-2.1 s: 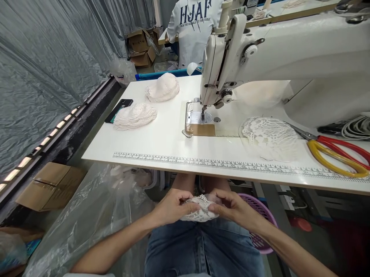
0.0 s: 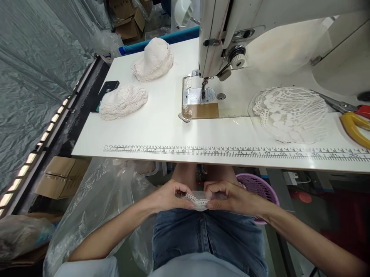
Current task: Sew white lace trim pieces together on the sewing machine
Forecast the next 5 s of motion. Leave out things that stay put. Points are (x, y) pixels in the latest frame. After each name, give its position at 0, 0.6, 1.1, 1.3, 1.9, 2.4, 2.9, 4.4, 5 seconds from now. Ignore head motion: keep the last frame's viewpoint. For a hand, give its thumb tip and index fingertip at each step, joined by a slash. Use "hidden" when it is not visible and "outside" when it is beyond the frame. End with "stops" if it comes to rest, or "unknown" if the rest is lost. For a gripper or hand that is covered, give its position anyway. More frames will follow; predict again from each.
white lace piece with sheer mesh lining: (198, 201) (200, 203) (198, 203) (198, 204) (197, 208) (241, 113) (227, 130) (227, 129) (233, 127)
left hand: (199, 207)/(197, 207) (203, 210)/(200, 205) (199, 210)/(196, 206) (201, 214)/(200, 206) (193, 211)/(188, 207) (218, 114)/(217, 119) (195, 121)/(212, 128) (201, 125)/(217, 125) (200, 125)/(216, 122)
right hand: (207, 207)/(212, 209) (204, 206)/(209, 209) (204, 208)/(206, 209) (203, 209)/(207, 210) (213, 219)/(212, 216) (257, 128)/(258, 130) (219, 106)/(214, 109) (228, 111)/(221, 118) (217, 103)/(218, 113)

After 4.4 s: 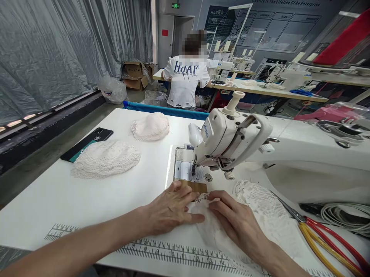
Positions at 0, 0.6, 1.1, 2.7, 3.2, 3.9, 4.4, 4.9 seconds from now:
white lace piece with sheer mesh lining: (219, 229) (224, 228) (226, 229) (207, 179) (206, 175) (206, 176) (205, 172) (203, 182)
left hand: (191, 212)/(207, 217) (190, 211)/(207, 215) (193, 213)/(204, 215) (185, 176)/(197, 174) (189, 178)/(191, 181) (189, 179)/(187, 185) (187, 173)/(194, 172) (190, 192)/(197, 175)
right hand: (218, 208)/(211, 211) (206, 190)/(207, 199) (207, 190)/(209, 196) (204, 187)/(200, 178) (205, 203)/(198, 190) (204, 206)/(198, 189) (206, 197)/(200, 182) (213, 190)/(206, 193)

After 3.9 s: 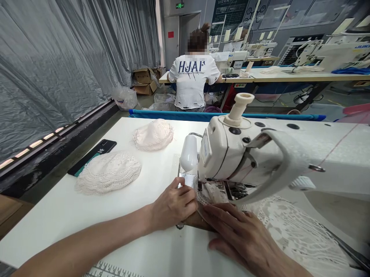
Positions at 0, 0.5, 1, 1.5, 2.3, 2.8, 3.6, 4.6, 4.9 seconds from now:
white lace piece with sheer mesh lining: (213, 195) (211, 192) (208, 206) hidden outside outside outside outside outside
left hand: (192, 199)/(191, 205) (189, 191)/(199, 190) (193, 217)/(200, 195) unknown
right hand: (209, 239)/(203, 214) (212, 228)/(205, 204) (220, 221)/(212, 222) outside/(248, 259) outside outside outside outside outside

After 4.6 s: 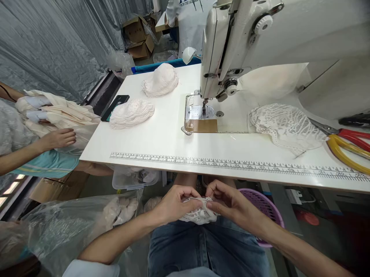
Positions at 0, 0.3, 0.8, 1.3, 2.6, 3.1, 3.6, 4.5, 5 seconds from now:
white lace piece with sheer mesh lining: (199, 211) (201, 207) (199, 207) (193, 200) (195, 206) (198, 214) (201, 215) (207, 215) (200, 210)
left hand: (205, 203)/(203, 205) (199, 205)/(196, 205) (195, 199)/(190, 199) (184, 183)/(180, 184) (184, 195)/(177, 196) (195, 214)/(193, 207) (198, 213)/(197, 205) (197, 210)/(197, 205) (197, 198)/(198, 204)
right hand: (206, 202)/(209, 201) (211, 215)/(211, 213) (215, 223)/(213, 223) (214, 218)/(207, 207) (216, 227)/(209, 218) (214, 226)/(209, 225) (223, 229)/(219, 229) (225, 231)/(223, 231) (212, 214)/(213, 217)

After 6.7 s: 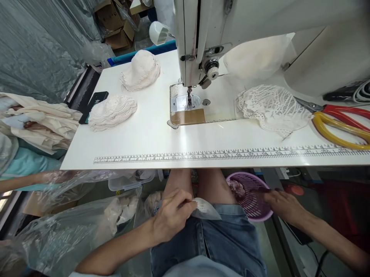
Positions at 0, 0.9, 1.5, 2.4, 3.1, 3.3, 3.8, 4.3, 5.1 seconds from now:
white lace piece with sheer mesh lining: (203, 209) (193, 207) (197, 206) (205, 209) (198, 210) (196, 211) (197, 213) (193, 210) (190, 213)
left hand: (187, 203)/(199, 206) (200, 203)/(188, 202) (201, 203)/(190, 202) (208, 212)/(195, 208) (193, 216)/(189, 217) (198, 225)/(196, 217) (195, 220)/(191, 219) (190, 219)/(184, 216) (188, 220)/(189, 216)
right hand: (255, 189)/(250, 194) (212, 207)/(205, 202) (239, 202)/(237, 203) (213, 232)/(202, 205) (210, 220)/(210, 218) (206, 223)/(206, 220) (212, 225)/(209, 224) (205, 220)/(206, 218) (198, 224)/(199, 219)

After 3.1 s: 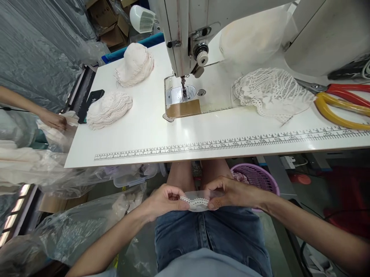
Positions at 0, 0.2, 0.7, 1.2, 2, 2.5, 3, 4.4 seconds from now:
white lace piece with sheer mesh lining: (197, 201) (195, 202) (196, 204) (192, 201) (189, 203) (185, 201) (185, 200) (212, 93)
left hand: (192, 206)/(188, 207) (196, 215)/(195, 207) (193, 210)/(190, 209) (188, 209)/(183, 207) (186, 209)/(188, 206) (188, 208)/(186, 206) (182, 213)/(183, 205) (191, 112)/(190, 116)
right hand: (208, 209)/(209, 208) (204, 212)/(205, 210) (210, 214)/(208, 213) (204, 209)/(205, 208) (197, 213)/(198, 209) (187, 207)/(193, 205) (188, 205)/(191, 205) (249, 102)/(246, 109)

